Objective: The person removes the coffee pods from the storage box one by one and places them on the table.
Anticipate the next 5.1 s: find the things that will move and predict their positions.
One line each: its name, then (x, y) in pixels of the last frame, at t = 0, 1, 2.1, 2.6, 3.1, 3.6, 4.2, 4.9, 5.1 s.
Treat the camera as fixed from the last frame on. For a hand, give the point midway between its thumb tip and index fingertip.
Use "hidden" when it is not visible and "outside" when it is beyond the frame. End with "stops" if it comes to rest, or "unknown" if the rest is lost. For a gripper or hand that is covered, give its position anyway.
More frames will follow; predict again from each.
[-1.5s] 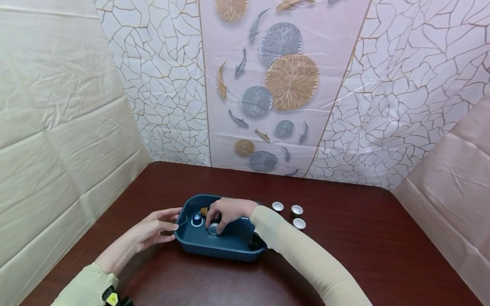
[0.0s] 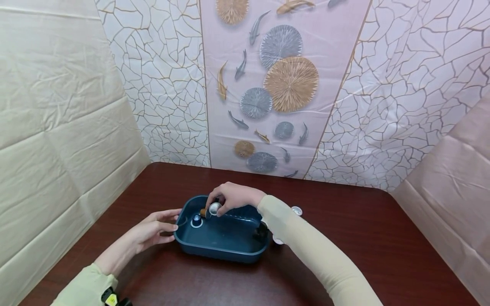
dark coffee pod with silver lid: (216, 207) (228, 198) (273, 204) (284, 211) (293, 221) (298, 232) (300, 240) stops
right hand: (217, 210) (231, 199) (275, 202) (285, 211) (295, 220) (300, 231) (303, 239) stops

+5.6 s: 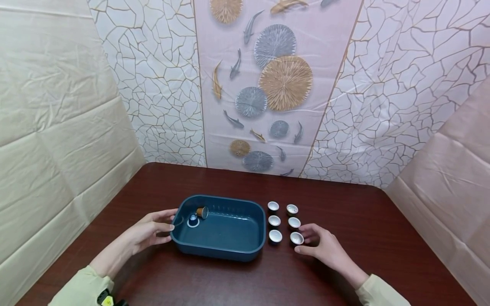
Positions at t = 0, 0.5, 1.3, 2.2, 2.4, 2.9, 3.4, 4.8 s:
right hand: (301, 237) (304, 231) (292, 212) (262, 194) (257, 191) (236, 190) (215, 197) (198, 219)

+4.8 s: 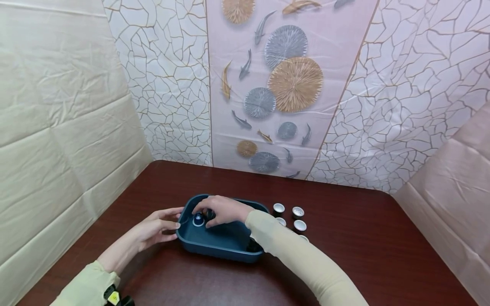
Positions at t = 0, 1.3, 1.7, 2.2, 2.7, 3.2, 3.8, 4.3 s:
blue coffee pod: (198, 219) (204, 223) (204, 218) (207, 211) (214, 205) (225, 202) (249, 206) (271, 216)
right hand: (204, 219) (207, 223) (208, 218) (208, 210) (215, 206) (228, 201) (253, 206) (274, 217)

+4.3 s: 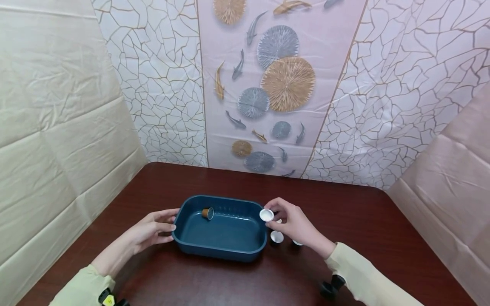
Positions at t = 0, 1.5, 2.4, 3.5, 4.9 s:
blue coffee pod: (266, 215) (279, 253) (277, 256) stops
right hand: (270, 216) (282, 253) (279, 256) (285, 241) (241, 202)

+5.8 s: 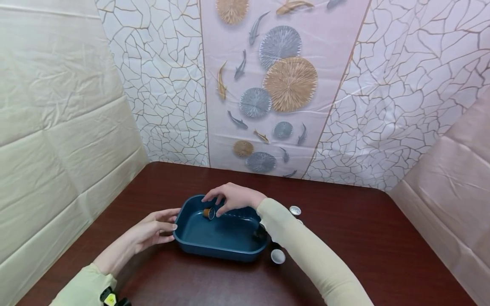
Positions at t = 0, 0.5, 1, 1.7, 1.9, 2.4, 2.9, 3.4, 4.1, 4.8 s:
copper-orange coffee pod: (209, 213) (207, 214) (205, 219) (208, 219) (208, 219) (205, 221) (205, 214) (209, 205) (216, 201) (233, 205)
right hand: (215, 207) (212, 216) (209, 221) (208, 223) (206, 222) (207, 221) (208, 214) (210, 207) (220, 201) (235, 205)

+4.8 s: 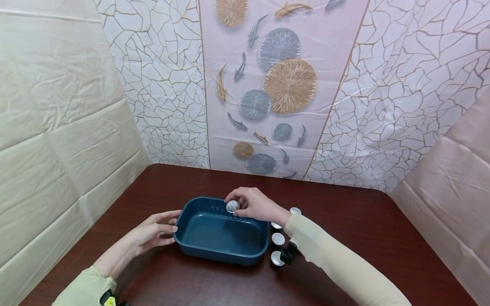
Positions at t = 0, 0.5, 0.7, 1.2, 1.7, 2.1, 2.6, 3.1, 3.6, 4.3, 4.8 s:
copper-orange coffee pod: (233, 207) (242, 212) (248, 212) (250, 216) (257, 218) (265, 224) (280, 233) (296, 243) (301, 253) (303, 262) (304, 262)
right hand: (235, 206) (244, 212) (249, 212) (252, 215) (259, 219) (266, 223) (283, 232) (298, 242) (304, 253) (305, 261) (306, 261)

